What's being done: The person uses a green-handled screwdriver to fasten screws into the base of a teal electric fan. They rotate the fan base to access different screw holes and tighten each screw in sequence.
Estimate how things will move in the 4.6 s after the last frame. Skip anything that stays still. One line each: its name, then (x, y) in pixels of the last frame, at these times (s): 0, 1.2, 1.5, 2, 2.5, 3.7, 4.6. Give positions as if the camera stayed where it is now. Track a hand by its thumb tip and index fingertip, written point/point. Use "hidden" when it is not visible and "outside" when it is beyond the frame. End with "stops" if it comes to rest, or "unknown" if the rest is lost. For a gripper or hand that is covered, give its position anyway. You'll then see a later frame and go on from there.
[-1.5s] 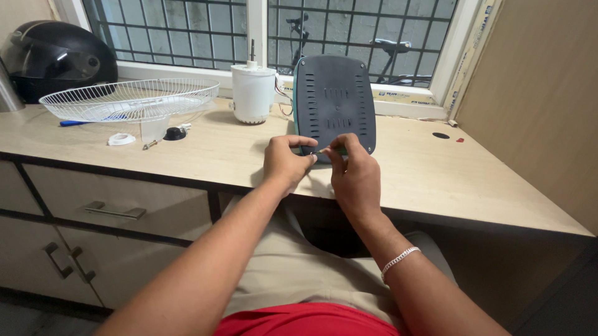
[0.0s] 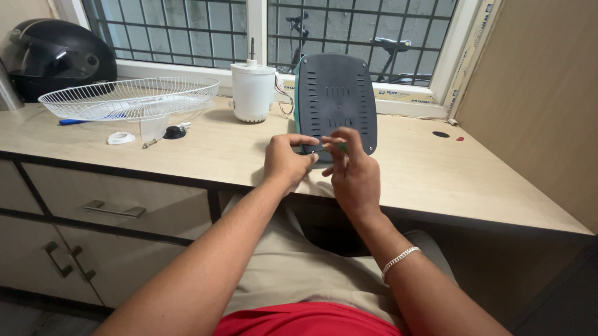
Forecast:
green-handled screwdriver: (336, 147) (329, 147) (334, 147) (330, 146) (336, 152) (338, 146) (354, 148)
left hand: (315, 158)/(315, 144) (313, 158)/(314, 144) (313, 158)/(313, 144) (314, 158)/(314, 144) (302, 158)/(313, 143) (308, 141)/(307, 137) (312, 148)/(302, 134)
right hand: (330, 144)/(336, 134) (338, 144)/(339, 115) (330, 148)/(337, 139) (337, 142)/(345, 111) (325, 150)/(335, 146) (333, 142)/(340, 136) (361, 137)/(369, 142)

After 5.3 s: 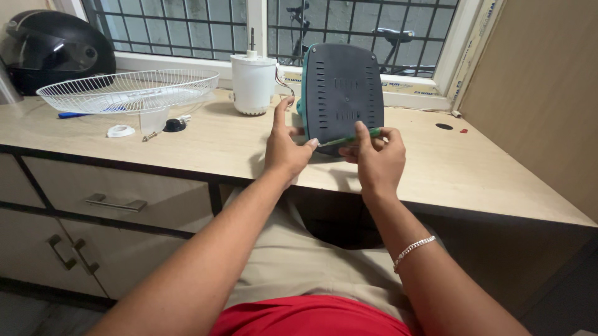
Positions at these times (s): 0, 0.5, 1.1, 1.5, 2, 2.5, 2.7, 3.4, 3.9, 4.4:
green-handled screwdriver: (353, 138) (347, 136) (347, 136) (347, 136) (340, 136) (337, 138) (338, 140) (334, 139) (340, 138) (333, 139)
left hand: (313, 144)/(292, 103) (325, 152)/(317, 139) (324, 153)/(316, 141) (323, 152)/(315, 141) stops
right hand: (361, 124)/(367, 132) (352, 135)/(354, 126) (349, 134)/(355, 127) (346, 135)/(353, 128) (338, 136)/(340, 121) (334, 136)/(335, 127) (327, 139)/(345, 142) (340, 139)/(337, 116) (336, 135)/(343, 121) (340, 138)/(342, 114)

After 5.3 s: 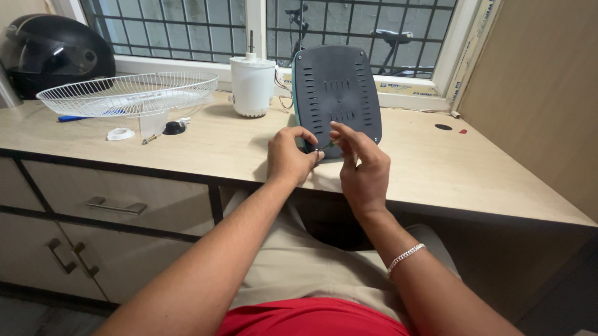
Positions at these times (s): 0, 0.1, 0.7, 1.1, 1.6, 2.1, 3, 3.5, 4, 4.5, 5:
green-handled screwdriver: (333, 143) (336, 142) (334, 142) (337, 145) (336, 147) (341, 145) (342, 147) (337, 143) (341, 144) (345, 148) (348, 153)
left hand: (321, 155)/(313, 146) (321, 154)/(313, 146) (319, 154)/(314, 145) (313, 154)/(314, 143) (315, 152)/(315, 140) (315, 151)/(315, 139) (315, 150)/(316, 139) (314, 149)/(317, 139) (306, 151)/(316, 139) (306, 147)/(313, 136) (318, 142)/(294, 126)
right hand: (340, 143)/(334, 120) (332, 141)/(338, 129) (340, 138)/(346, 112) (335, 135)/(341, 135) (332, 135)/(342, 138) (334, 138)/(341, 143) (335, 137)/(338, 138) (343, 137)/(349, 116) (332, 141)/(339, 133) (335, 138)/(342, 137) (334, 149)/(342, 150)

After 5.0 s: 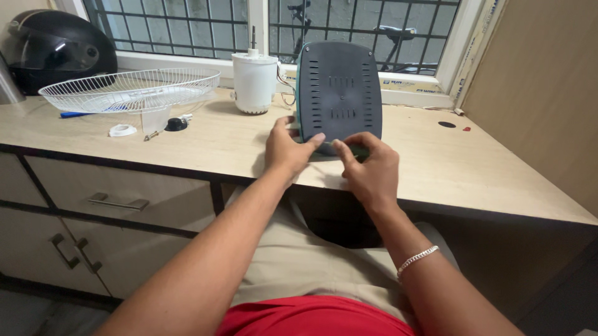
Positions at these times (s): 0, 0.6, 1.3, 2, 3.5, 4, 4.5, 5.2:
green-handled screwdriver: (350, 149) (373, 144) (337, 145) (334, 146) (341, 146) (342, 143) (342, 143) (335, 141)
left hand: (319, 138)/(296, 122) (311, 130)/(289, 113) (328, 149)/(311, 137) (326, 151)/(311, 138) (300, 118)/(313, 140) stops
right hand: (336, 146)/(344, 147) (362, 136)/(365, 138) (328, 149)/(330, 136) (325, 148)/(327, 140) (328, 134)/(343, 147) (327, 139)/(338, 139) (322, 126)/(342, 142) (334, 122)/(351, 147)

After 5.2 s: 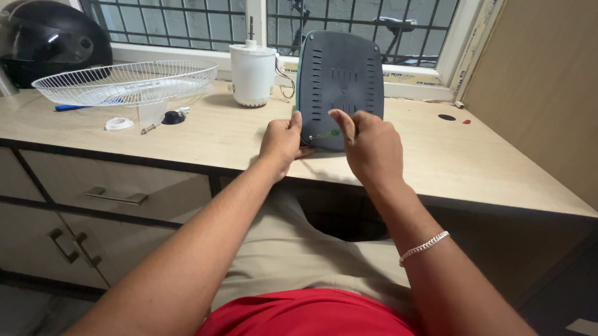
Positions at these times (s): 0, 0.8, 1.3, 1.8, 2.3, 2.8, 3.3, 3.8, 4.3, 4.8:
green-handled screwdriver: (335, 133) (339, 127) (340, 134) (337, 129) (340, 132) (340, 129) (401, 123) (367, 123) (330, 132) (326, 144)
left hand: (297, 111)/(311, 132) (299, 110)/(312, 135) (297, 110)/(307, 137) (296, 110)/(310, 133) (296, 110)/(306, 136) (296, 110)/(307, 135) (319, 134)/(313, 122) (315, 126)/(286, 102) (307, 123)/(286, 110) (301, 116)/(296, 113)
right hand: (333, 113)/(351, 139) (326, 115)/(342, 120) (322, 120)/(343, 142) (325, 117)/(332, 124) (324, 119)/(336, 127) (317, 115)/(332, 145) (396, 118)/(404, 121) (375, 126)/(371, 132) (337, 130)/(336, 137) (333, 141)/(330, 145)

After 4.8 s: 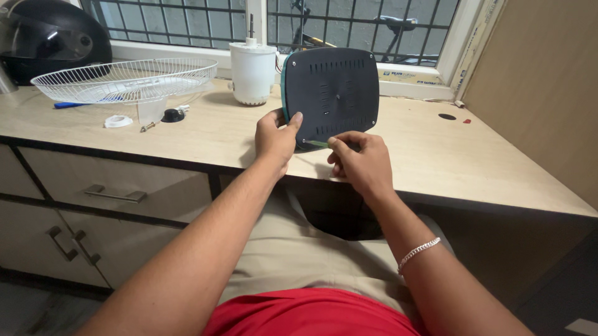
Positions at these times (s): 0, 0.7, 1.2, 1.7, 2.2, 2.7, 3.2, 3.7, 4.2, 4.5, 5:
teal fan base with black bottom plate: (330, 96) (331, 95) (331, 96) (332, 96) (334, 97) (337, 96) (337, 94) (345, 93) (356, 96) (363, 97) (371, 96)
green-handled screwdriver: (325, 144) (326, 145) (326, 147) (325, 145) (340, 143) (343, 138) (344, 127) (343, 120) (366, 111) (385, 117) (410, 126)
left hand: (300, 115)/(295, 113) (301, 114)/(295, 112) (301, 115)/(296, 112) (302, 117)/(297, 115) (304, 118)/(297, 114) (310, 128)/(293, 112) (309, 124)/(293, 113) (321, 127)/(308, 116) (324, 115)/(327, 134) (327, 120)/(335, 137) (324, 129)/(326, 134)
right hand: (332, 141)/(329, 145) (327, 139)/(328, 146) (321, 148)/(331, 147) (321, 139)/(332, 150) (329, 131)/(337, 144) (335, 129)/(341, 139) (341, 125)/(345, 129) (343, 124)/(344, 125) (330, 136)/(350, 117) (349, 139)/(370, 124) (364, 135)/(396, 136)

